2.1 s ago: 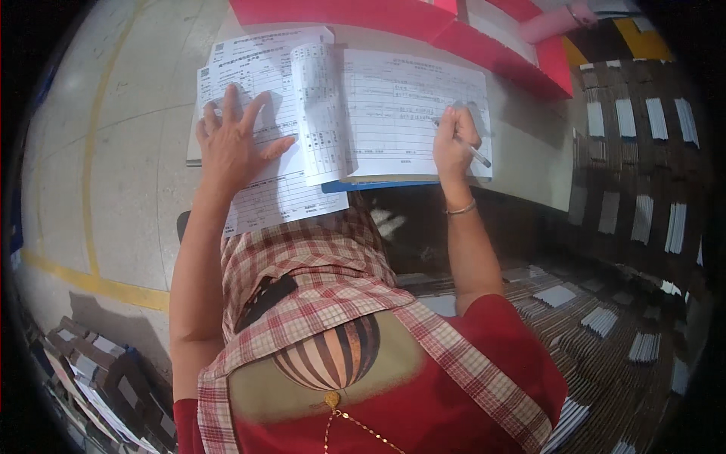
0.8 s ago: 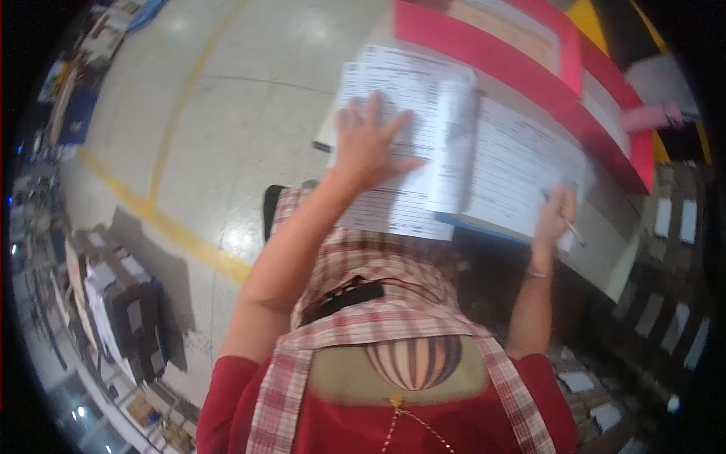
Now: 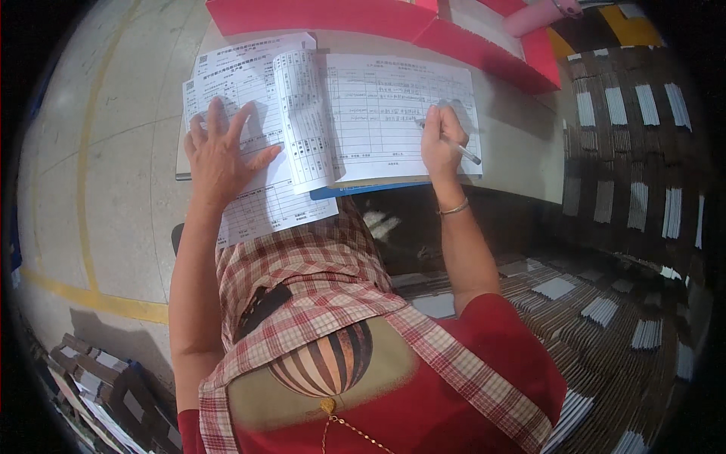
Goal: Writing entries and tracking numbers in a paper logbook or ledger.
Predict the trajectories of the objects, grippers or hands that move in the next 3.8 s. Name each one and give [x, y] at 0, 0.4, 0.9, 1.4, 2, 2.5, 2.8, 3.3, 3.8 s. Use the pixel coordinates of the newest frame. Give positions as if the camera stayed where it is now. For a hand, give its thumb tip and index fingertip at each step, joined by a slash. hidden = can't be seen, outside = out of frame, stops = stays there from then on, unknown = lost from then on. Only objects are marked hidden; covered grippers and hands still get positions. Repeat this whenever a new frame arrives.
ballpoint pen: [454, 145] [453, 146] [460, 144] [467, 143] [455, 144] [455, 143] [454, 144] [458, 145] [470, 148]
right hand: [429, 108]/[434, 126] [429, 109]/[433, 126] [436, 108]/[435, 122] [444, 107]/[443, 128] [432, 108]/[436, 126] [429, 108]/[434, 125] [431, 107]/[435, 125] [436, 108]/[438, 125] [448, 111]/[444, 127]

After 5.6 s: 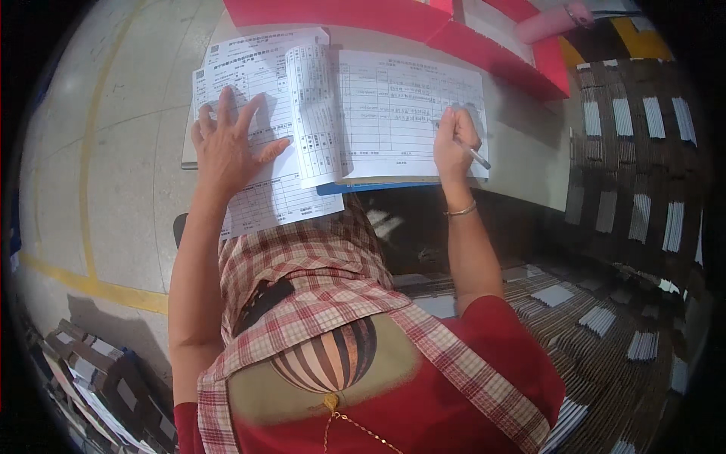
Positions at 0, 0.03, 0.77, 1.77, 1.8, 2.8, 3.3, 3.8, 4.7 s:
ballpoint pen: [465, 148] [466, 148] [466, 147] [476, 145] [482, 143] [479, 148] [477, 149] [478, 149] [488, 152]
right hand: [447, 110]/[449, 130] [446, 110]/[449, 130] [448, 110]/[449, 128] [459, 110]/[458, 129] [463, 110]/[460, 130] [460, 113]/[462, 131] [461, 114]/[462, 130] [461, 113]/[461, 128] [476, 117]/[471, 136]

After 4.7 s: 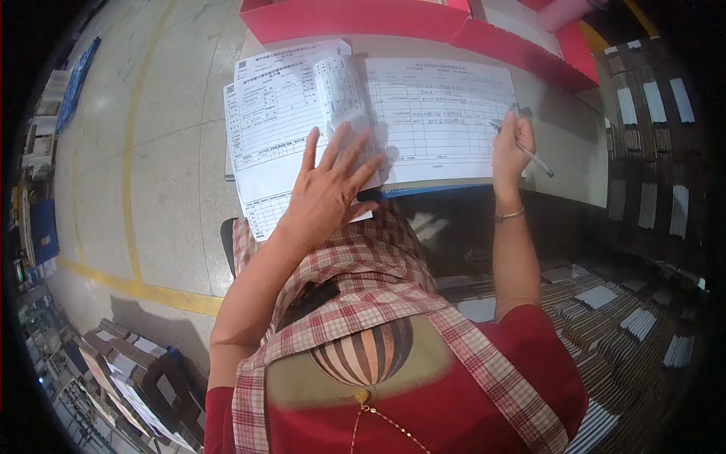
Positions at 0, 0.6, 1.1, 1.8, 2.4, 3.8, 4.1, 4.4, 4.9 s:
ballpoint pen: [523, 149] [524, 146] [475, 121] [557, 155] [468, 106] [419, 96] [420, 97] [419, 96] [424, 100]
left hand: [373, 204]/[384, 156] [352, 199]/[372, 160] [375, 208]/[391, 168] [377, 207]/[390, 167] [403, 150]/[395, 114] [392, 145]/[387, 112] stops
right hand: [508, 113]/[505, 133] [508, 110]/[507, 133] [429, 86]/[442, 107] [555, 120]/[544, 137] [426, 73]/[432, 93] [382, 67]/[394, 82] [382, 68]/[395, 82] [383, 67]/[395, 81] [390, 68]/[399, 84]

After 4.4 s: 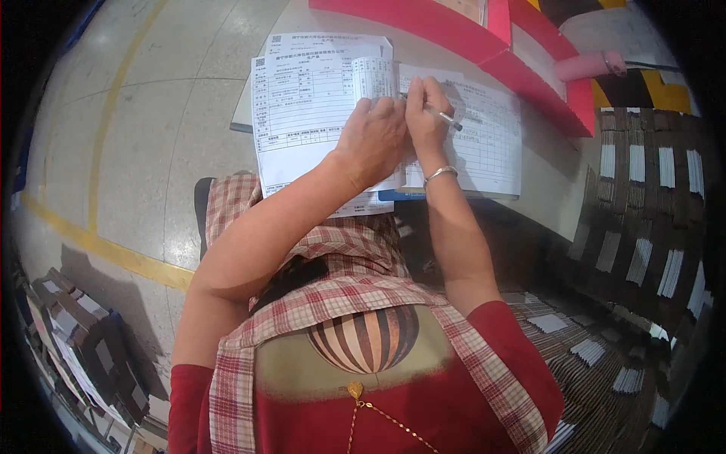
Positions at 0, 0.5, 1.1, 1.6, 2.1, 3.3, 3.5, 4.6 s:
ballpoint pen: [436, 112] [439, 117] [437, 113] [438, 115] [438, 114] [463, 140] [450, 124] [433, 119]
left hand: [400, 149]/[403, 119] [398, 148]/[402, 116] [398, 149]/[403, 116] [399, 148]/[404, 115] [404, 144]/[401, 125] [381, 198]/[397, 164] stops
right hand: [414, 79]/[418, 94] [419, 81]/[421, 97] [418, 81]/[421, 95] [420, 80]/[422, 95] [419, 82]/[422, 97] [444, 103]/[440, 124] [426, 91]/[429, 111] [408, 89]/[413, 104]

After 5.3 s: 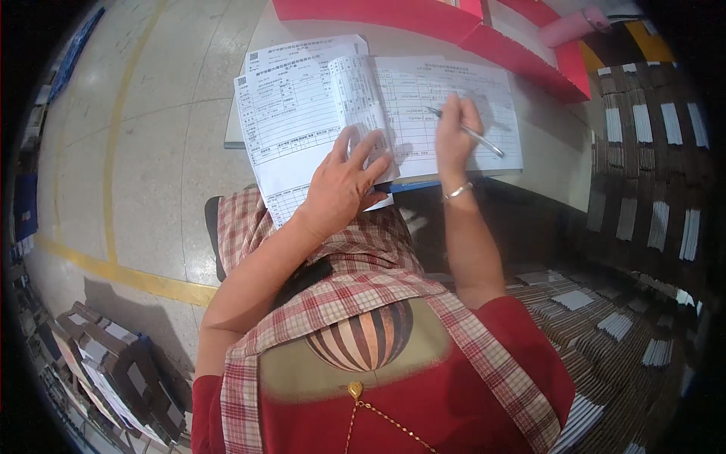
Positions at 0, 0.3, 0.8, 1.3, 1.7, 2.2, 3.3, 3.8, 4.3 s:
ballpoint pen: [467, 132] [524, 174] [537, 184] [527, 175] [534, 179] [511, 143] [505, 145] stops
left hand: [380, 190]/[388, 157] [367, 183]/[383, 154] [339, 173]/[355, 141] [289, 145]/[279, 109] [285, 148]/[271, 112] [277, 142]/[269, 109] [283, 139]/[270, 110] stops
right hand: [452, 97]/[447, 115] [527, 143]/[515, 151] [544, 157]/[528, 161] [527, 146]/[515, 154] [536, 148]/[523, 157] [498, 113]/[487, 128] [489, 114]/[488, 128] stops

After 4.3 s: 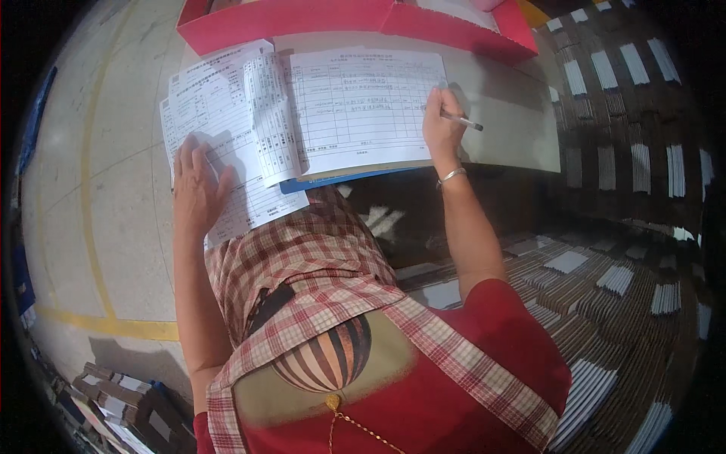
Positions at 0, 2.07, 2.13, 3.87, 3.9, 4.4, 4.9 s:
ballpoint pen: [454, 117] [438, 119] [438, 118] [440, 119] [440, 119] [470, 112] hidden
left hand: [222, 170]/[202, 145] [223, 168]/[203, 144] [223, 168]/[203, 144] [227, 169]/[206, 143] [228, 168]/[207, 141] [259, 162]/[235, 122] [308, 161]/[316, 131]
right hand: [432, 90]/[433, 105] [416, 90]/[416, 104] [416, 90]/[417, 104] [417, 91]/[418, 104] [417, 91]/[419, 104] [462, 99]/[468, 90] [488, 89]/[482, 84]

